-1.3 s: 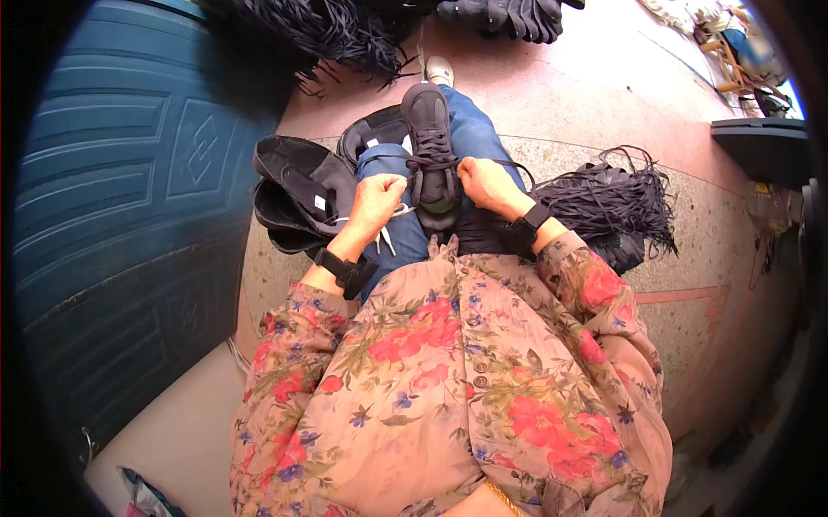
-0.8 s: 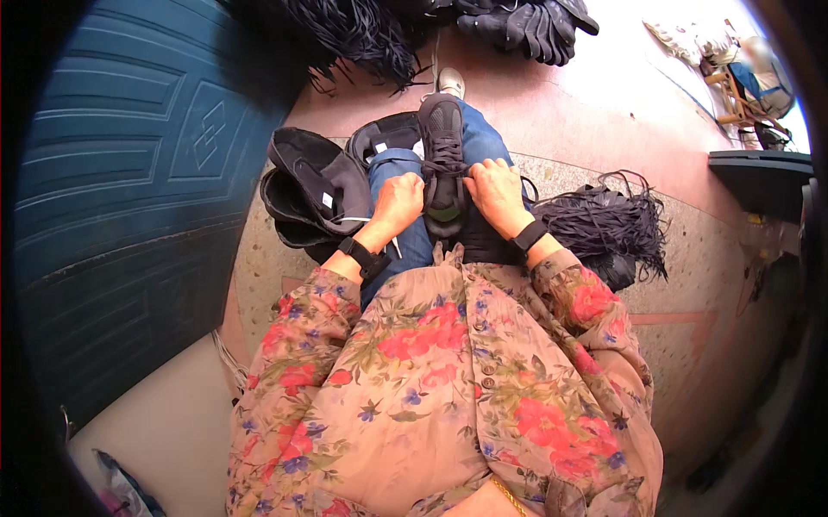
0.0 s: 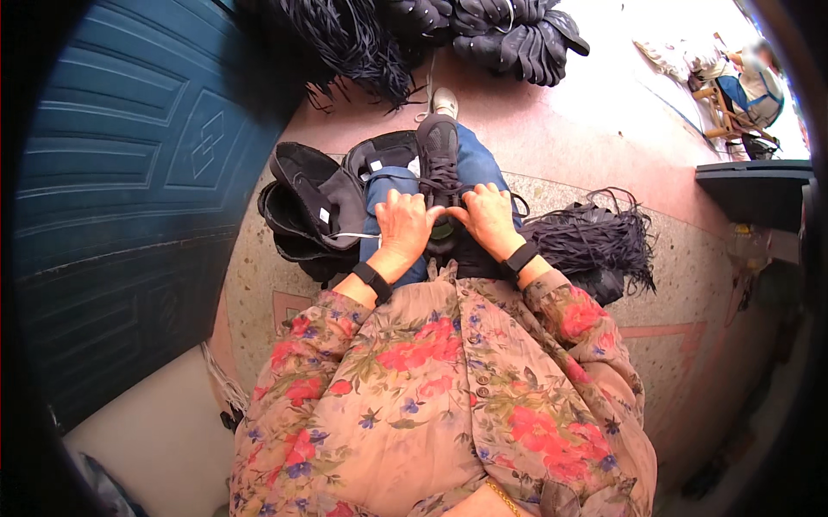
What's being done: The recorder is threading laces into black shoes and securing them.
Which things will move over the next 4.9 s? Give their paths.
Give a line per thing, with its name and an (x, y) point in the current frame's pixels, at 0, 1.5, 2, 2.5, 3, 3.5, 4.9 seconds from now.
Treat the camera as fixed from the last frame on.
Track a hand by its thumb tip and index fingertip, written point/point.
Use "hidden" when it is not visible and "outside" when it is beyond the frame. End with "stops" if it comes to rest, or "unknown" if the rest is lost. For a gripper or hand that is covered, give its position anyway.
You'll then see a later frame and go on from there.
black shoelace: (444, 185) (531, 191) (497, 197) (435, 189) (437, 181) (442, 202) (441, 195)
left hand: (430, 207)/(420, 200) (469, 182)/(461, 169) (411, 192)/(417, 178) (422, 195)/(417, 196) (421, 197)/(421, 196) (403, 193)/(401, 182) (392, 155)/(388, 166)
right hand: (459, 205)/(468, 205) (597, 171)/(596, 170) (613, 172)/(599, 177) (440, 201)/(438, 198) (435, 208)/(437, 202) (456, 231)/(457, 236) (473, 229)/(471, 227)

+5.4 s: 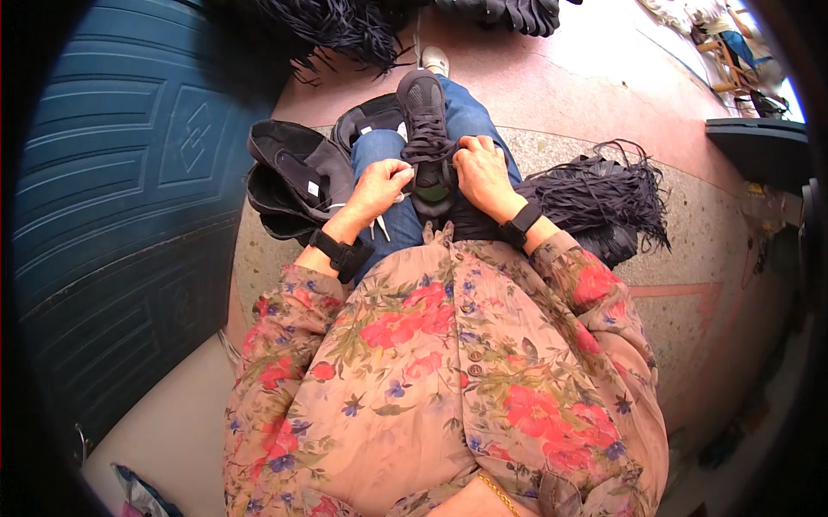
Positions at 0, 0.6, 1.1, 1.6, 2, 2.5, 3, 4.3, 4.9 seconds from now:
black shoe upper: (300, 159) (300, 159) (300, 159) (300, 159) (300, 159) (300, 159) (300, 159) (328, 125) (355, 138)
left hand: (411, 174)/(413, 173) (405, 171)/(402, 173) (403, 169)/(403, 169) (421, 168)/(410, 170) (403, 171)/(403, 162) (422, 162)/(421, 157) (299, 117)/(282, 99) (318, 130)/(311, 109) (312, 166)/(311, 161)
right hand: (462, 166)/(460, 159) (455, 165)/(463, 163) (454, 164)/(464, 166) (447, 171)/(462, 170) (470, 165)/(477, 163) (451, 154)/(453, 154) (487, 159)/(487, 152) (332, 191)/(348, 178) (365, 166)/(370, 175)

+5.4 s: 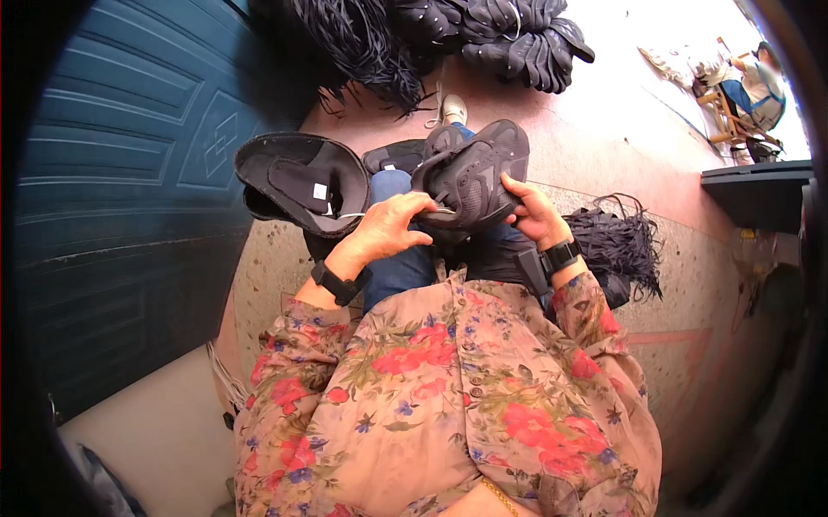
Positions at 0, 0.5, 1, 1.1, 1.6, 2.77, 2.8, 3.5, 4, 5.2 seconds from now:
black shoe upper: (471, 177) (448, 194) (435, 184) (434, 187) (443, 182) (444, 165) (444, 165) (447, 180) stops
black shoelace: hidden hidden hidden hidden hidden hidden hidden (389, 191) hidden (206, 216)
left hand: (427, 229)/(432, 203) (437, 257)/(429, 239) (422, 236)/(419, 222) (423, 241)/(419, 224) (446, 247)/(448, 224) (466, 245)/(488, 206) (470, 251)/(499, 214) (275, 135)/(278, 152) (52, 249)/(58, 252) (137, 172)/(128, 163)
right hand: (505, 173)/(498, 183) (574, 179)/(567, 180) (464, 208)/(469, 207) (463, 203)/(469, 203) (495, 190)/(496, 187) (496, 237)/(488, 230) (489, 241)/(481, 234) (665, 238)/(657, 221) (614, 244)/(608, 239) (571, 250)/(571, 243)

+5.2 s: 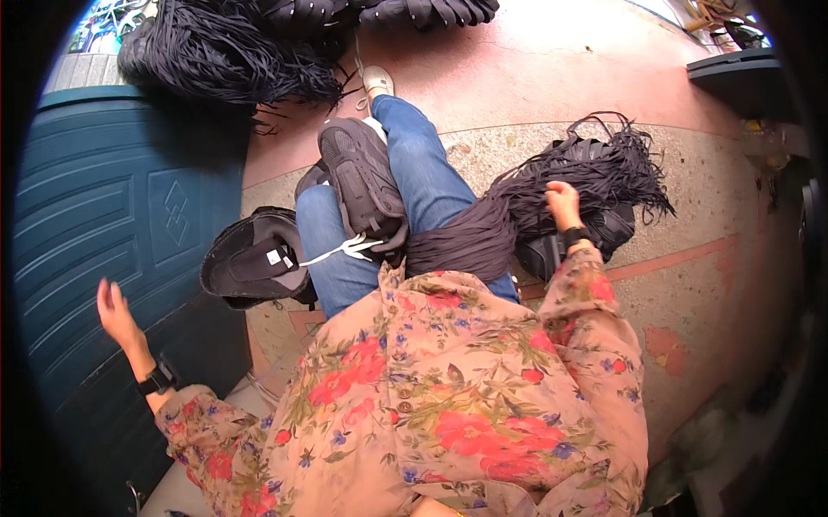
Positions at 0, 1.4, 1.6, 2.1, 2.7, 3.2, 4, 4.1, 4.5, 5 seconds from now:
black shoelace: (181, 292) (421, 213) (388, 225) (410, 208) (348, 180) (352, 165) stops
left hand: (114, 290)/(106, 283) (411, 229)/(409, 224) (353, 238)/(363, 234) (306, 250)/(315, 249) (331, 181)/(331, 180) (354, 180)/(338, 168) stops
right hand: (549, 193)/(548, 184) (450, 210)/(445, 202) (423, 212)/(436, 214) (534, 161)/(547, 169) (366, 183)/(376, 189) (365, 161)/(368, 157) (366, 162)/(367, 159) (365, 161)/(368, 160) (362, 160)/(369, 161) (356, 162)/(356, 158)

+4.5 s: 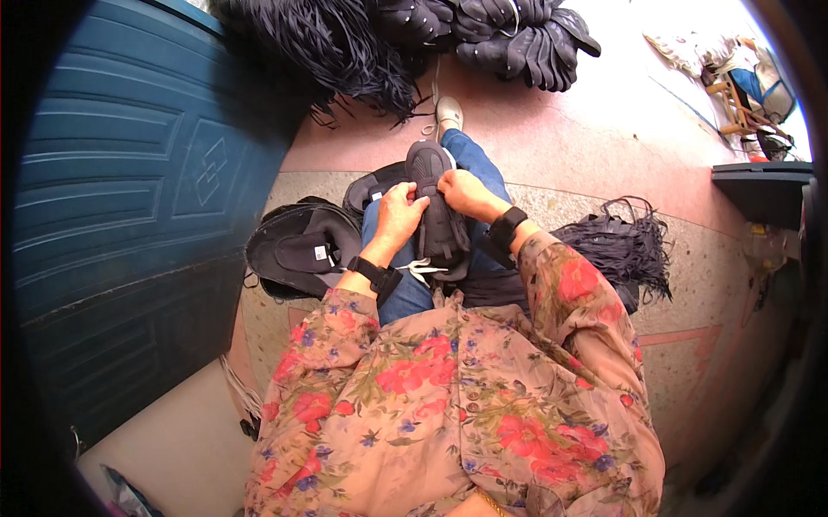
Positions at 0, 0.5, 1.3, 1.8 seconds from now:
black shoe upper: (437, 207) (437, 207) (455, 214) (515, 279)
black shoelace: (430, 187) (428, 187) (428, 193) (562, 255)
left hand: (429, 202)/(416, 186) (429, 202)/(418, 189) (390, 174)/(389, 178) (187, 140)/(180, 134)
right hand: (442, 185)/(446, 188) (437, 186)/(436, 181) (468, 210)/(470, 195) (672, 320)/(675, 312)

